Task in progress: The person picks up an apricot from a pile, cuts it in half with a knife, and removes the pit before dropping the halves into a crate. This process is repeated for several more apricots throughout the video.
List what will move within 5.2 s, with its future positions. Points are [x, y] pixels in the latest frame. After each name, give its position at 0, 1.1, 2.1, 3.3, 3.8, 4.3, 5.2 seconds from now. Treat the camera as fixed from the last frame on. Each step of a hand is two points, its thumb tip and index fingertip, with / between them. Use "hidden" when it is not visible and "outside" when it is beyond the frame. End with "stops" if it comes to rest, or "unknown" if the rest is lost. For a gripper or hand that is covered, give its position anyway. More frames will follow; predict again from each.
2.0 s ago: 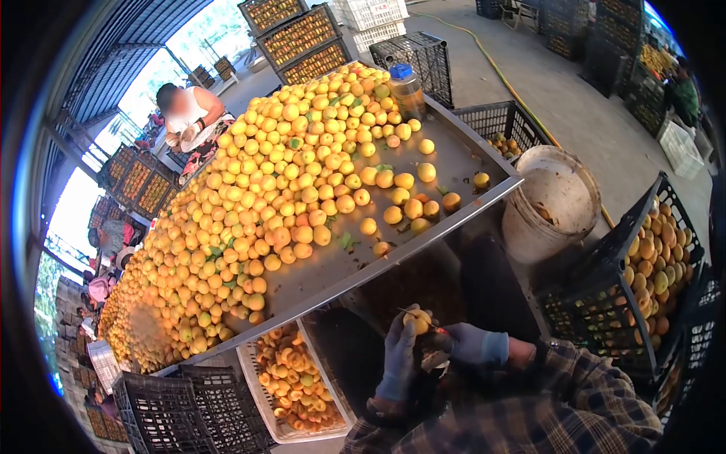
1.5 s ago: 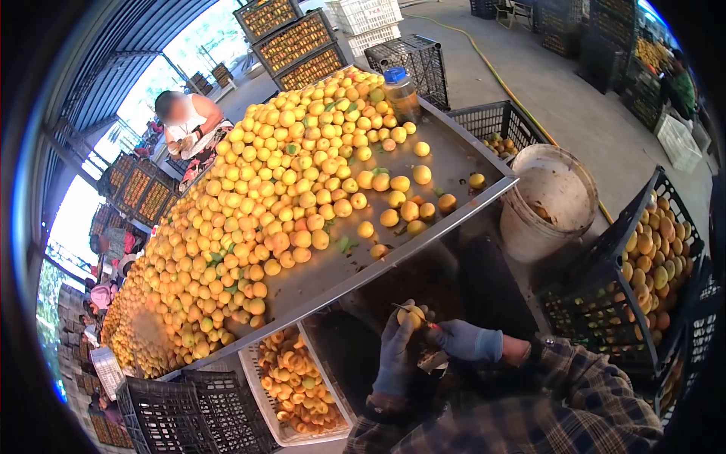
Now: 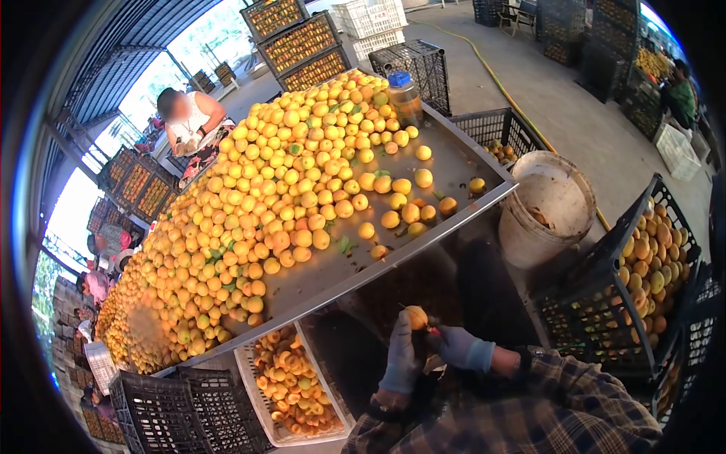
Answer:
curved knife with red handle: [429, 329] [422, 323] [428, 335] [419, 299] [449, 287] [500, 283] [477, 269]
orange apricot: [415, 318] [409, 315] [406, 321] [408, 327] [422, 334] [451, 348] [441, 350]
left hand: [405, 321]/[419, 310] [401, 315]/[414, 306] [389, 322]/[410, 316] [387, 325]/[408, 321] [395, 321]/[423, 310] [424, 331]/[457, 330] [427, 329]/[450, 339]
right hand: [427, 339]/[432, 341] [422, 333]/[424, 338] [428, 348]/[436, 343] [413, 311]/[408, 305] [449, 305]/[430, 301] [468, 295]/[455, 307] [456, 278]/[455, 299]

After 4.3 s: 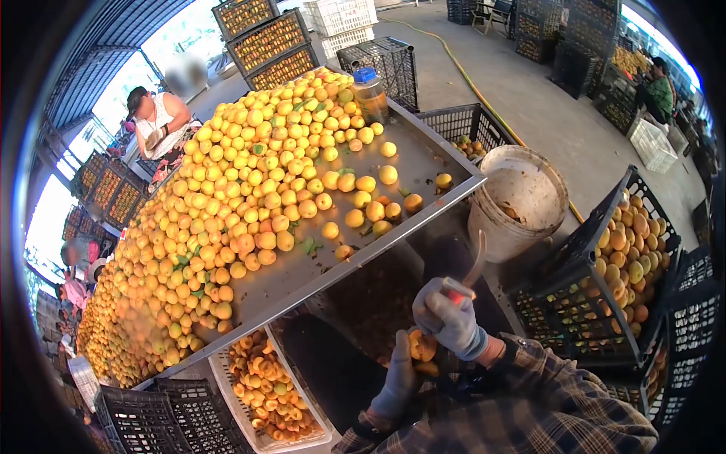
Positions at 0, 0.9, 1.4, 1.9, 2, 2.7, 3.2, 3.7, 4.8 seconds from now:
curved knife with red handle: [467, 281] [443, 267] [377, 334] [398, 193] [397, 195] [358, 298] [395, 317] [411, 314] [419, 318]
orange apricot: [422, 348] [411, 352] [381, 331] hidden hidden hidden hidden hidden hidden
orange apricot: [413, 202] [413, 202] [413, 202] [396, 245] [392, 254] [363, 321] [380, 324] [390, 329] [389, 331]
left hand: [392, 332]/[427, 330] [395, 330]/[419, 340] [361, 326]/[389, 327] [239, 372]/[236, 362] [244, 370]/[235, 365] [349, 318]/[357, 301] [361, 321]/[382, 306] [378, 326]/[390, 309] [402, 337]/[386, 312]
right hand: [433, 296]/[421, 308] [422, 277]/[422, 299] [381, 347]/[385, 334] [408, 204]/[418, 193] [405, 202]/[419, 199] [365, 316]/[364, 298] [404, 334]/[392, 342] [420, 326]/[408, 337] [425, 336]/[415, 340]

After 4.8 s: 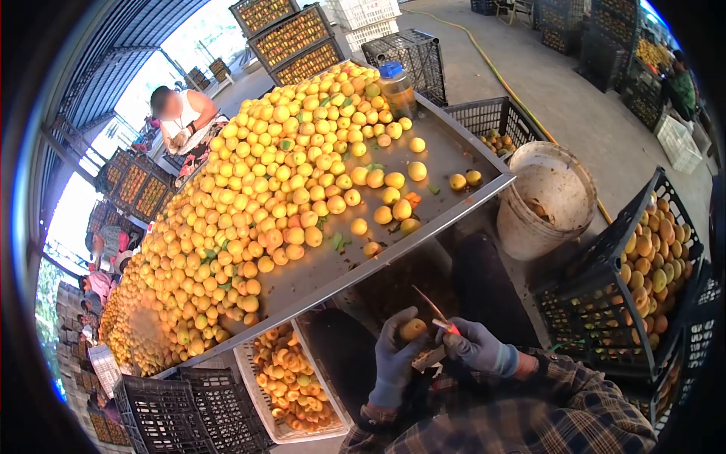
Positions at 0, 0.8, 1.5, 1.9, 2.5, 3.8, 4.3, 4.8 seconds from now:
curved knife with red handle: [442, 320] [436, 324] [422, 313] [427, 333] [429, 328] [419, 328] [421, 333] [419, 334]
orange apricot: [413, 330] [420, 327] [396, 323] [398, 322] [415, 324] [407, 323] stops
left hand: [425, 337]/[411, 312] [425, 335]/[420, 314] [389, 327]/[400, 311] [392, 328]/[399, 308] [412, 328]/[415, 310] [395, 321]/[413, 312] [395, 320]/[414, 315] [386, 318]/[408, 322]
right hand: [448, 339]/[438, 341] [441, 338]/[431, 344] [426, 328]/[439, 320] [434, 343]/[425, 350] [432, 338]/[430, 350] [420, 340]/[425, 352] stops

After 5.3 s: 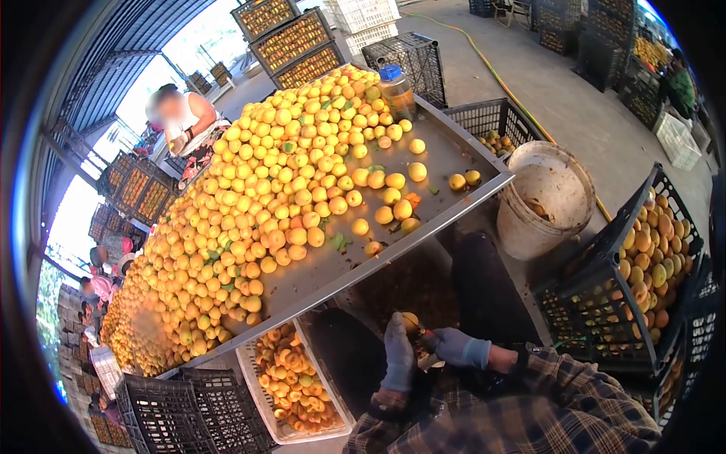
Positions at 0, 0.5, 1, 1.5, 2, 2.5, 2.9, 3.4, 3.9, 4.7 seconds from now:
curved knife with red handle: [421, 330] [419, 335] [424, 318] [409, 337] [430, 283] [447, 286] [488, 280] [476, 275] [463, 263] [390, 336]
orange apricot: [408, 323] [407, 326] [400, 326] [404, 326] [407, 325] [419, 334] [442, 343] [432, 337] [420, 335] hidden
left hand: [394, 315]/[410, 316] [397, 320]/[413, 317] [396, 319]/[418, 318] [410, 322]/[434, 326] [387, 322]/[409, 321] [394, 319]/[424, 309] [418, 328]/[445, 319] [443, 337]/[437, 322] [401, 326]/[425, 320] [386, 318]/[401, 312]
right hand: [420, 337]/[422, 345] [420, 341]/[429, 348] [426, 341]/[433, 318] [429, 349]/[421, 321] [422, 301]/[411, 303] [437, 311]/[422, 305] [456, 290]/[444, 290] [443, 288]/[434, 291] [437, 279]/[428, 284] [399, 338]/[397, 321]

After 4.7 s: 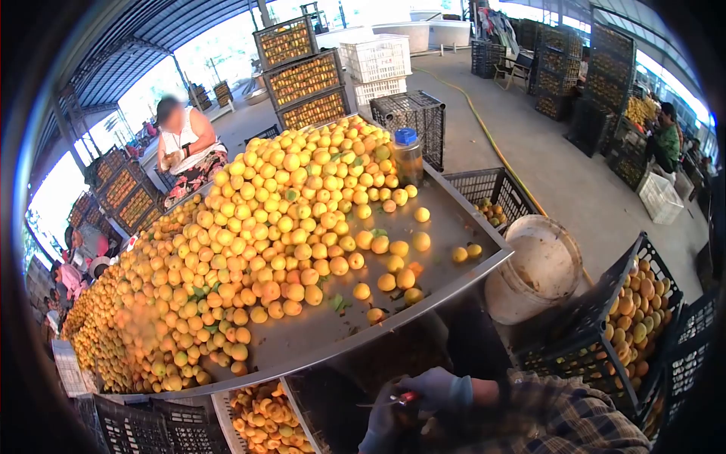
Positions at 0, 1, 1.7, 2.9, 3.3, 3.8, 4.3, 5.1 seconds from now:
curved knife with red handle: [394, 401] [416, 281] [450, 367] [426, 381] [423, 374] [424, 393] [421, 392] [422, 388]
yellow apricot: [421, 242] [402, 290] [427, 377] [413, 395] [395, 390] [400, 384] [408, 387] [409, 382]
left hand: [393, 385]/[406, 379] [346, 370]/[358, 355] [431, 390]/[417, 363] [424, 399]/[411, 380] [397, 394]/[386, 379] [394, 390]/[395, 369] [406, 393]/[405, 373] unknown
right hand: [404, 403]/[400, 387] [424, 276]/[407, 277] [457, 383]/[447, 386] [432, 392]/[424, 401] [420, 391]/[427, 385] [430, 405]/[429, 405] [424, 403]/[421, 406] [423, 399]/[427, 400]

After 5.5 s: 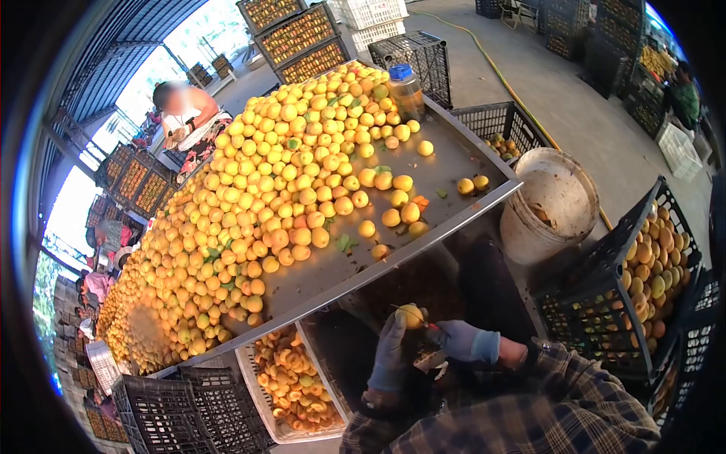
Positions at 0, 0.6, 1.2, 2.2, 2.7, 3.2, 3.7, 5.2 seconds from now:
curved knife with red handle: [423, 322] [428, 326] [428, 329] [436, 327] [415, 347] [403, 333] [416, 345] [454, 287]
yellow apricot: [410, 317] [411, 318] [413, 317] [401, 317] hidden hidden hidden [422, 344]
left hand: [396, 317]/[413, 306] [399, 315]/[414, 306] [405, 315]/[420, 310] [387, 314]/[410, 311] [417, 332]/[438, 332] [393, 332]/[412, 328] [413, 330]/[434, 331] [436, 339]/[428, 326]
right hand: [426, 336]/[432, 335] [426, 336]/[431, 342] [428, 336]/[434, 341] [435, 344]/[444, 331] [434, 359]/[427, 330] [407, 350]/[408, 328] [424, 361]/[423, 331] [440, 318]/[428, 314]

